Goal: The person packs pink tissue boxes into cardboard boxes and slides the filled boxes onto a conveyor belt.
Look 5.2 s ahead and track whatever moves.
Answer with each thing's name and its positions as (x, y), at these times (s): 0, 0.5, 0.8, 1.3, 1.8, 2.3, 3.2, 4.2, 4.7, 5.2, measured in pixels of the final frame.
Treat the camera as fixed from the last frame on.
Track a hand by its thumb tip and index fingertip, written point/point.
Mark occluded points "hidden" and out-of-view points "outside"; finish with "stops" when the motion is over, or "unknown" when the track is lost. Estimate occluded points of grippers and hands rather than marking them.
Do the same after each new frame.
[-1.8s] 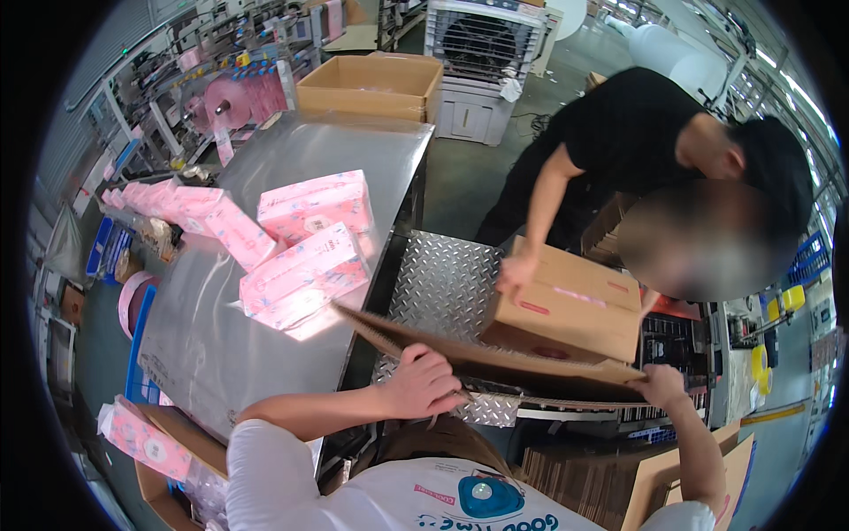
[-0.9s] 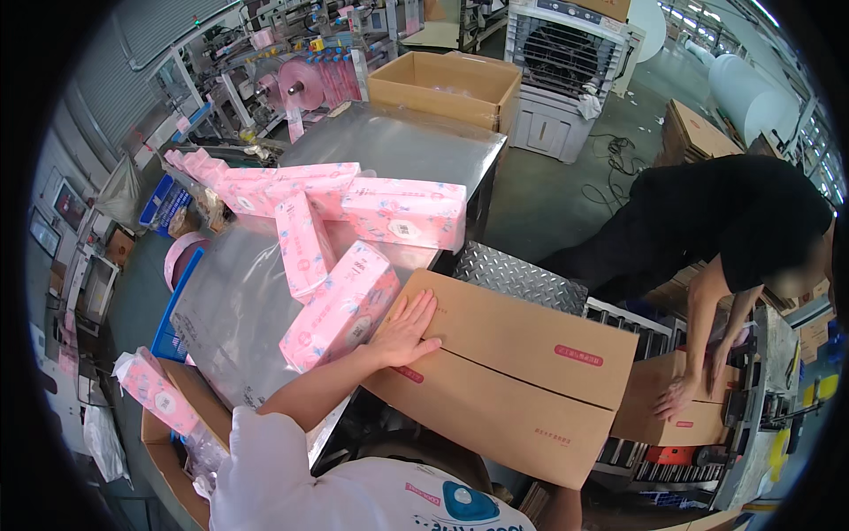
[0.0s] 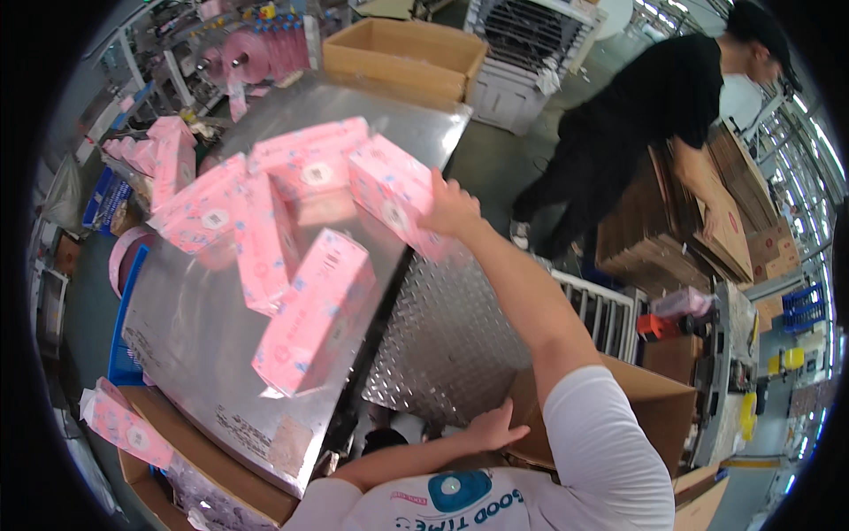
brown cardboard box: (610, 418) (589, 408) (527, 399) (468, 371) stops
pink tissue pack: (398, 192) (683, 390) (656, 390) (438, 337) (286, 258) (289, 230) (274, 231) (549, 382) (521, 395) (521, 395)
pink tissue pack: (313, 312) (313, 312) (313, 312) (306, 318) (231, 326) (270, 357) (267, 268) (518, 379) (490, 389) (490, 389)
pink tissue pack: (265, 243) (265, 243) (265, 243) (265, 243) (265, 243) (265, 243) (204, 291) (485, 373) (459, 384) (459, 384)
pink tissue pack: (202, 206) (202, 206) (202, 206) (202, 206) (210, 234) (181, 326) (186, 302) (447, 364) (428, 378) (428, 378)
pink tissue pack: hidden hidden hidden (188, 195) (202, 185) (154, 292) (153, 301) (408, 352) (398, 371) (398, 371)
pink tissue pack: hidden hidden hidden hidden hidden hidden hidden hidden (181, 195) (189, 224)
pink tissue pack: hidden hidden hidden hidden hidden hidden hidden hidden (249, 138) (278, 128)
left hand: (526, 428)/(510, 409) (498, 406)/(488, 406) (399, 380)/(402, 383) (257, 384)/(273, 387) (211, 230)/(191, 190) (266, 439)/(257, 387) (150, 300)/(163, 303) (429, 417)/(431, 374) (434, 392)/(431, 382) (177, 225)/(151, 201)
right hand: (417, 226)/(438, 174) (674, 432)/(710, 409) (640, 418)/(660, 403) (460, 384)/(486, 351) (288, 304)/(324, 269) (304, 268)/(309, 211) (291, 229)/(313, 240) (503, 425)/(534, 384) (405, 329)/(396, 331) (271, 187)/(263, 146)

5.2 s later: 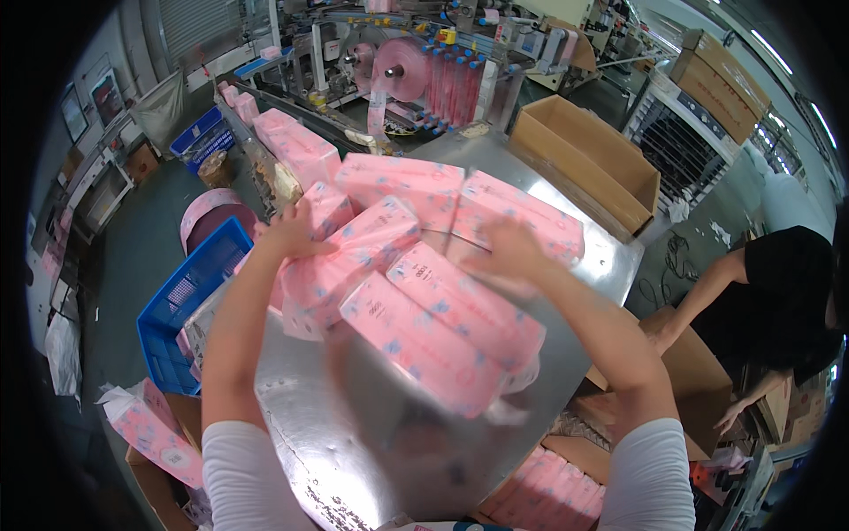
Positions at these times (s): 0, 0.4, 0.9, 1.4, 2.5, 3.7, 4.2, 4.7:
pink tissue pack: (305, 226) (253, 356) (281, 495) (281, 495) (281, 495) (281, 495) (282, 463) (468, 463)
pink tissue pack: (352, 259) (306, 357) (334, 488) (334, 488) (334, 488) (334, 488) (338, 468) (535, 481)
pink tissue pack: (418, 345) (393, 373) (404, 511) (404, 511) (404, 511) (404, 511) (396, 467) (605, 495)
pink tissue pack: (471, 305) (441, 337) (453, 475) (453, 475) (453, 475) (453, 475) (455, 451) (654, 497)
pink tissue pack: (520, 219) (484, 307) (510, 477) (513, 451) (509, 461) (509, 461) (516, 447) (684, 509)
left hand: (334, 252)/(301, 198) (280, 379)/(229, 325) (254, 514)/(244, 506) (314, 517)/(306, 508) (601, 518)/(601, 519) (231, 501)/(217, 482) (275, 443)/(294, 440) (436, 497)/(446, 463)
right hand: (482, 278)/(484, 221) (464, 312)/(493, 281) (494, 505)/(503, 471) (486, 497)/(489, 457) (618, 525)/(599, 520) outside (521, 426)/(517, 418) outside/(660, 510)

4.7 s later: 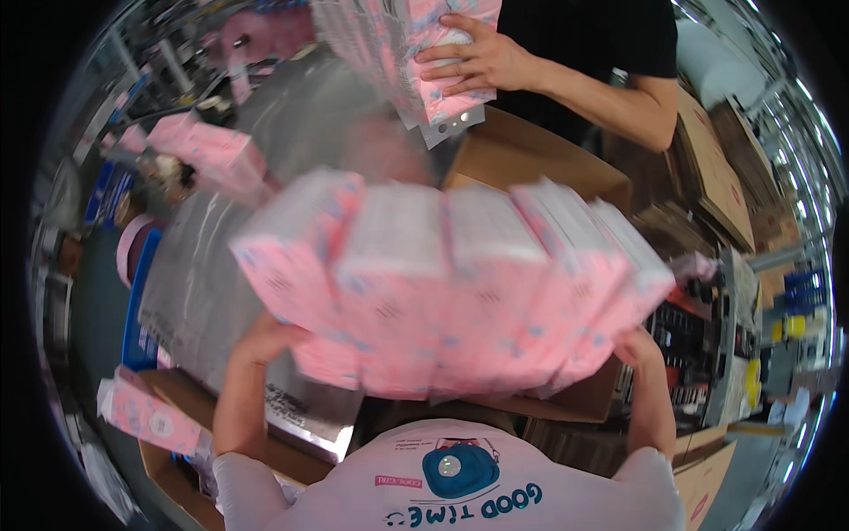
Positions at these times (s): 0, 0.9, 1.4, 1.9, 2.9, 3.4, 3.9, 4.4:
brown cardboard box: (544, 392) (544, 392) (585, 362) (610, 371) (635, 332) (677, 324) (687, 337) (687, 337)
pink tissue pack: (299, 272) (447, 331) (454, 330) hidden hidden hidden hidden hidden
pink tissue pack: (391, 285) (478, 344) (487, 339) hidden hidden hidden hidden hidden
pink tissue pack: (484, 285) (513, 354) (540, 353) hidden hidden hidden hidden hidden
pink tissue pack: (557, 279) (543, 362) (566, 362) hidden hidden hidden hidden hidden
pink tissue pack: (617, 292) (572, 371) (587, 367) hidden hidden hidden hidden hidden
left hand: (307, 329)/(313, 299) (476, 330)/(484, 288) (420, 370)/(421, 362) (510, 368)/(515, 335) (554, 317)/(535, 296) (637, 317)/(641, 290) (656, 361)/(689, 342) (513, 375)/(521, 357)
right hand: (608, 339)/(597, 307) (537, 336)/(565, 314) (609, 375)/(607, 378) (584, 404)/(589, 391) (633, 327)/(651, 315) (677, 324)/(689, 320) (683, 451)/(694, 441) (668, 521)/(673, 523)

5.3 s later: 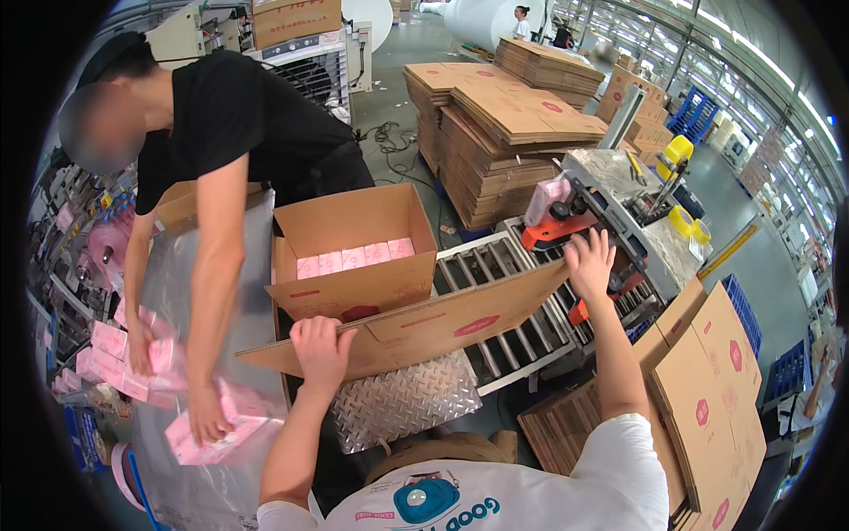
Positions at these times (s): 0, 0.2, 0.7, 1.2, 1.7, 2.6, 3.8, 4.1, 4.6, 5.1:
brown cardboard box: (418, 332) (418, 327) (427, 318) (418, 356) (399, 382) (419, 352) (359, 377) stops
pink tissue pack: hidden hidden hidden hidden (145, 410) (145, 410) (168, 411) (142, 438) (162, 419) (206, 516)
pink tissue pack: hidden hidden hidden hidden hidden hidden (125, 373) (130, 373) (154, 393) (198, 481)
pink tissue pack: hidden hidden hidden hidden hidden hidden (117, 340) (111, 344) (151, 363) (189, 441)
pink tissue pack: hidden hidden hidden hidden hidden hidden (79, 383) (79, 383) (79, 383) (129, 377)
left hand: (354, 336)/(340, 325) (368, 344)/(361, 314) (413, 412)/(393, 415) (385, 343)/(378, 332) (337, 396)/(311, 368) (380, 413)/(358, 395) (192, 423)/(160, 402) (154, 438)/(133, 436) (171, 416)/(147, 418) (224, 507)/(195, 505)
right hand: (570, 250)/(574, 238) (531, 274)/(536, 262) (530, 266)/(537, 267) (514, 403)/(488, 379) (502, 312)/(488, 320) (473, 348)/(460, 311) (301, 340)/(295, 315) (131, 339)/(124, 329) (177, 370)/(169, 339) (160, 366)/(145, 333)

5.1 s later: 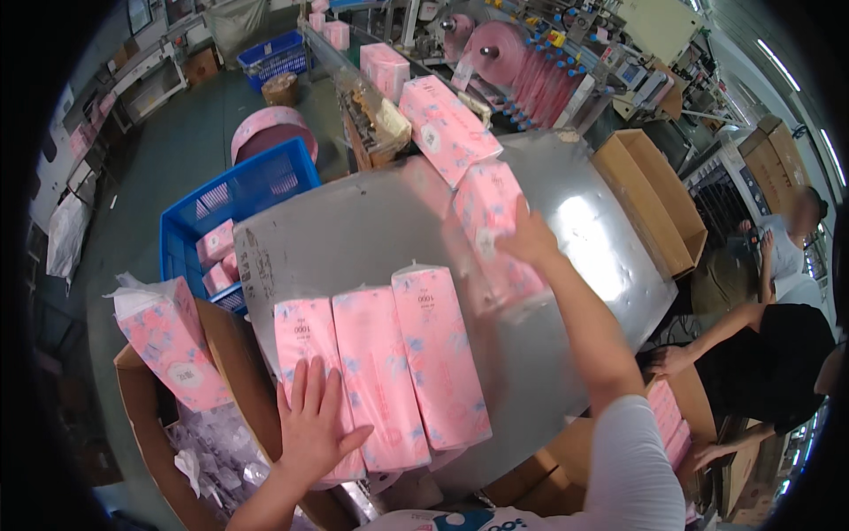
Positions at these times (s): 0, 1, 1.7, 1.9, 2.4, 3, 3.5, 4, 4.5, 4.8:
pink tissue pack: (316, 385) (314, 371) (534, 450) (508, 453) (515, 453) hidden hidden hidden hidden hidden
pink tissue pack: (379, 378) (378, 371) (579, 486) (532, 480) (529, 477) hidden hidden hidden hidden hidden
pink tissue pack: (440, 356) (440, 363) (600, 510) (544, 497) (543, 496) hidden hidden hidden hidden hidden
pink tissue pack: (501, 232) (510, 368) outside (593, 524) (589, 516) hidden hidden hidden hidden hidden
pink tissue pack: (448, 129) (545, 342) outside outside (583, 528) hidden hidden hidden hidden hidden
pink tissue pack: hidden (447, 186) (447, 186) (447, 186) (447, 186) (447, 186) (447, 186) (447, 186) (532, 341) (468, 383)
small clear plastic packets: hidden hidden hidden hidden hidden hidden (209, 463) (528, 476) hidden hidden
left hand: (368, 434)/(331, 378) (312, 349)/(320, 351) (533, 492)/(542, 473) (518, 485)/(517, 461) (235, 401)/(225, 382) (283, 463)/(283, 461) (204, 451)/(211, 450) (510, 490)/(508, 483) (507, 485)/(506, 476) (214, 455)/(202, 453)
right hand: (496, 243)/(522, 198) (538, 344)/(534, 343) outside outside (544, 511)/(571, 504) (505, 484)/(531, 464) (503, 430)/(517, 415) (573, 456)/(572, 445) (544, 384)/(574, 336) (485, 419)/(486, 359)

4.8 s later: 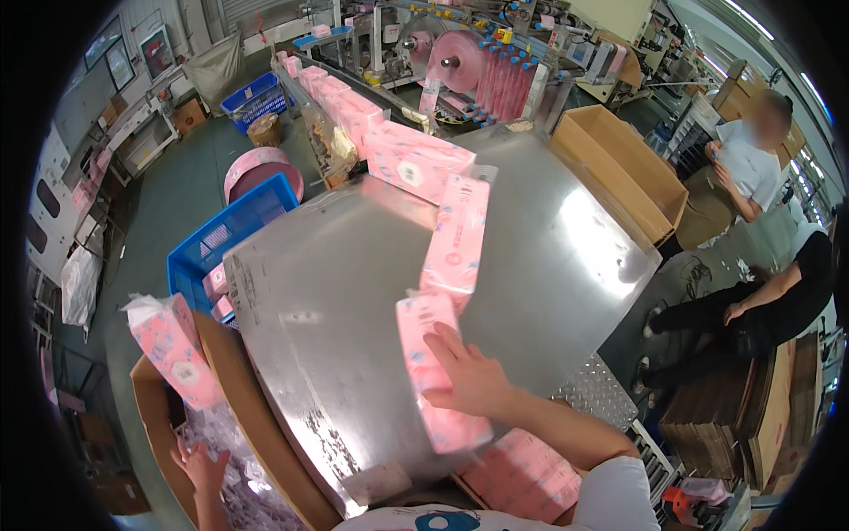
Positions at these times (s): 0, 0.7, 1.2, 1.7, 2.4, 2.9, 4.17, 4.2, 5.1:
brown cardboard box: (531, 478) (531, 478) (531, 478) (531, 478) (531, 478) (531, 478) (531, 478) (531, 478) (585, 523)
pink tissue pack: (440, 372) (408, 377) (420, 386) (401, 382) (355, 374) (372, 366) (528, 475) (536, 478) (536, 478)
pink tissue pack: (455, 239) (478, 275) (475, 363) (461, 362) (412, 377) (431, 378) (547, 495) stops
pink tissue pack: (418, 162) (418, 162) (468, 174) (506, 338) (468, 365) (489, 389) (564, 514) stops
pink tissue pack: (356, 119) (356, 119) (381, 218) (317, 358) (299, 363) (324, 362) (512, 454) (520, 457) (520, 457)
pink tissue pack: hidden (367, 117) (367, 117) (367, 117) (485, 207) (543, 387) (581, 530) stops
left hand: (210, 439)/(201, 438) (443, 410)/(436, 369) (408, 228)/(403, 185) (346, 394)/(323, 337) (339, 387)/(300, 325) (312, 333)/(331, 345) (542, 440)/(555, 421) (549, 433)/(556, 417) (571, 525)/(595, 493)
right hand: (438, 398)/(433, 339) (461, 267)/(458, 257) (473, 191)/(467, 149) (503, 333)/(503, 340) (485, 215)/(525, 193) (544, 367)/(537, 377) (572, 499)/(601, 486) (573, 506)/(602, 491) outside

